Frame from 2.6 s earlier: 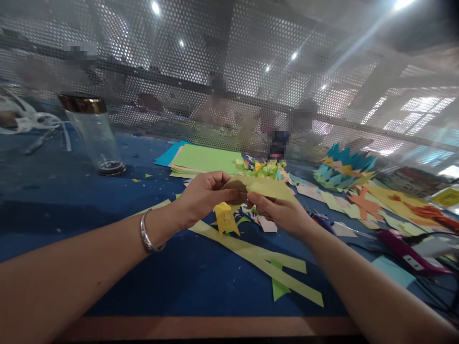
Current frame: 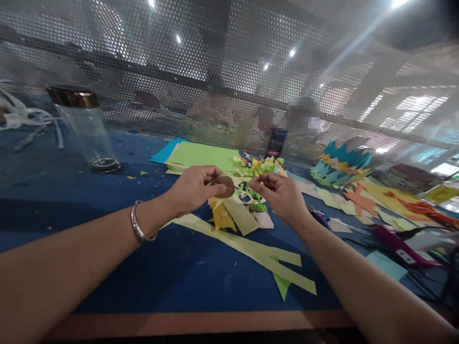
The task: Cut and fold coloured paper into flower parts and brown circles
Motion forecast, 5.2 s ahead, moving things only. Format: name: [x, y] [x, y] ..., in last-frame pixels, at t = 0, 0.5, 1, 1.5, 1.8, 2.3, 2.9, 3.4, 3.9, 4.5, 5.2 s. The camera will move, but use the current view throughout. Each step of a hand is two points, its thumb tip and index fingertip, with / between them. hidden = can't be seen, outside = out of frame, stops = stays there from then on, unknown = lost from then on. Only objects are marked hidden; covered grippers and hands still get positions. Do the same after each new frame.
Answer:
large brown cardboard circle: [235, 192] [237, 189] [234, 185] [234, 189] [234, 189] [233, 191] [235, 194] [235, 182] [236, 185] [235, 185] [235, 189]
small dark thread snips: [260, 179] [258, 177] [250, 188] [248, 192] [249, 194] [247, 187] [257, 182] [254, 174] [250, 186] [249, 185] [250, 193]
right hand: [249, 185]/[254, 189] [246, 189]/[248, 191] [252, 181]/[249, 200] [250, 184]/[250, 206] [249, 185]/[251, 208] [249, 184]/[253, 206] [243, 192]/[247, 194] [252, 181]/[254, 194] [254, 179]/[251, 200] [254, 180]/[254, 204] [251, 185]/[253, 207]

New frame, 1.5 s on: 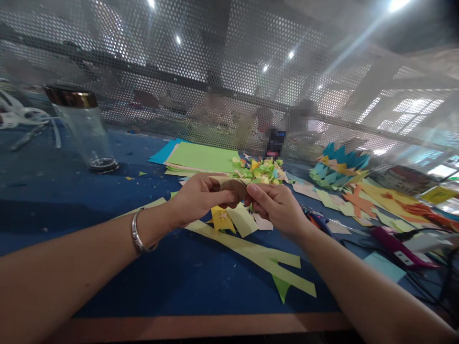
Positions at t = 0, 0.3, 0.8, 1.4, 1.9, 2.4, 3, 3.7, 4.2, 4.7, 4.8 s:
small dark thread snips: [248, 194] [249, 196] [247, 189] [256, 184] [254, 176] [250, 187] [249, 187] [250, 195] [249, 195] stops
left hand: [240, 198]/[244, 198] [239, 198]/[242, 200] [236, 200]/[232, 207] [241, 204]/[239, 204] [241, 186]/[242, 187] [242, 190]/[244, 187] [242, 191]/[244, 185] [239, 196]/[244, 190] [238, 197]/[243, 193] stops
right hand: [249, 186]/[249, 208] [249, 187]/[251, 210] [249, 186]/[253, 208] [243, 194]/[247, 195] [252, 183]/[254, 196] [254, 181]/[251, 202] [254, 182]/[253, 205] [251, 187]/[253, 209] stops

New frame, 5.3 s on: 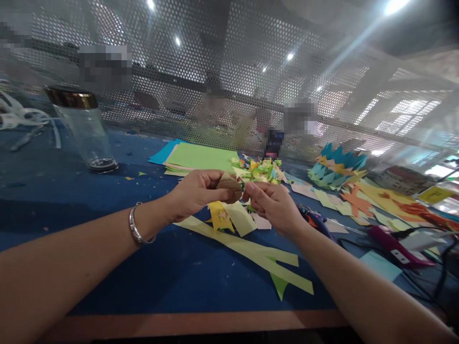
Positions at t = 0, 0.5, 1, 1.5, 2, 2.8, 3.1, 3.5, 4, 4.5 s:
large brown cardboard circle: [229, 190] [234, 202] [231, 195] [233, 187] [234, 193] [235, 195] [234, 195] [233, 193] stops
small dark thread snips: [245, 189] [260, 177] [250, 185] [249, 185] [247, 192] stops
left hand: [237, 194]/[241, 188] [239, 208]/[245, 197] [239, 199]/[238, 174] [240, 189]/[240, 187] [240, 194]/[242, 195] [240, 197]/[240, 197] [240, 197]/[240, 197] [238, 196]/[239, 196] [236, 197]/[236, 199] [235, 198]/[236, 201]
right hand: [248, 183]/[248, 202] [248, 186]/[253, 192] [239, 195]/[242, 198] [250, 183]/[254, 200] [248, 185]/[251, 206] [249, 185]/[253, 207] [249, 184]/[249, 209] [249, 186]/[249, 210] [248, 187]/[250, 210] [246, 190]/[249, 211]

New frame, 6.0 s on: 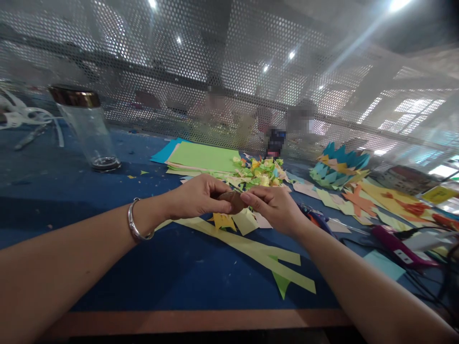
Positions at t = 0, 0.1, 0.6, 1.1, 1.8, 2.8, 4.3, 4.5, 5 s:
large brown cardboard circle: [232, 202] [232, 202] [232, 204] [202, 231] stops
small dark thread snips: [240, 192] [240, 192] [247, 197] [252, 196] [250, 203] [249, 203] [244, 198] [222, 203] [199, 199]
yellow paper strip: [224, 222] [224, 222] [224, 222] [221, 210] [224, 211] [220, 204] [191, 135] [192, 140] [196, 146]
small brown cardboard circle: hidden hidden hidden hidden hidden [185, 208] [185, 208] [185, 208] [194, 205]
left hand: [231, 209]/[228, 213] [231, 210]/[224, 214] [234, 212]/[224, 212] [218, 202]/[208, 207] [219, 200]/[219, 201] [214, 189]/[210, 183] [191, 146]/[188, 145] [192, 149]/[189, 150] [194, 155]/[193, 153]
right hand: [242, 196]/[250, 212] [242, 197]/[252, 213] [245, 192]/[251, 209] [241, 196]/[263, 207] [240, 204]/[265, 215] [246, 209]/[257, 210] [233, 202]/[234, 204] [211, 209]/[216, 210] [196, 207]/[200, 207]

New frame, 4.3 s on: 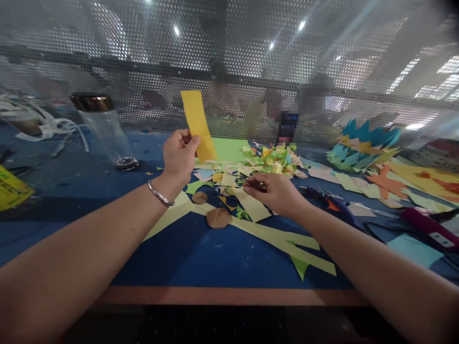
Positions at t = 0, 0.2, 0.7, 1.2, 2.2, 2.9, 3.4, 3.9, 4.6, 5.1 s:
small dark thread snips: [256, 185] [235, 191] [212, 189] [248, 172] [247, 174] [247, 175] [246, 176] [249, 173] [249, 172] [252, 164]
yellow paper strip: [199, 126] [201, 131] [206, 138] [230, 147] [236, 153] [238, 154] [238, 156] [239, 152] [238, 153] [236, 140]
small brown cardboard circle: [200, 198] [200, 198] [208, 195] [232, 178] [233, 181] [232, 183] [232, 184] [236, 181] [235, 181] [238, 175]
left hand: [200, 137]/[197, 138] [201, 141]/[198, 143] [204, 147]/[202, 145] [231, 159]/[230, 159] [236, 165]/[232, 162] [237, 167]/[234, 162] [237, 170]/[234, 162] [243, 177]/[237, 156] [241, 179]/[237, 157] [244, 171]/[235, 148]
right hand: [245, 190]/[247, 192] [225, 197]/[229, 198] [210, 196]/[213, 197] [240, 176]/[244, 182] [241, 180]/[248, 184] [241, 182]/[248, 185] [242, 183]/[248, 186] [245, 179]/[253, 182] [243, 179]/[253, 182] [243, 171]/[252, 177]

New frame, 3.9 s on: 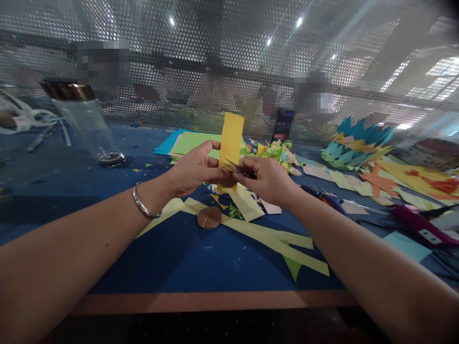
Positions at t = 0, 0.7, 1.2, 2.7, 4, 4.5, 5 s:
small dark thread snips: [241, 170] [241, 170] [244, 161] [240, 159] [239, 165] stops
yellow paper strip: [230, 148] [230, 149] [227, 135] [223, 138] [230, 130] [236, 126] [241, 126]
small brown cardboard circle: [227, 179] [227, 178] [229, 172] [226, 160] [227, 164] stops
left hand: [234, 174]/[229, 153] [233, 176]/[229, 154] [236, 168]/[227, 143] [234, 159]/[235, 156] [234, 164]/[235, 163] [233, 166]/[230, 165] [233, 164]/[231, 164]
right hand: [237, 176]/[245, 180] [236, 176]/[246, 180] [235, 168]/[245, 175] [240, 151]/[248, 174] [238, 157]/[245, 180] stops

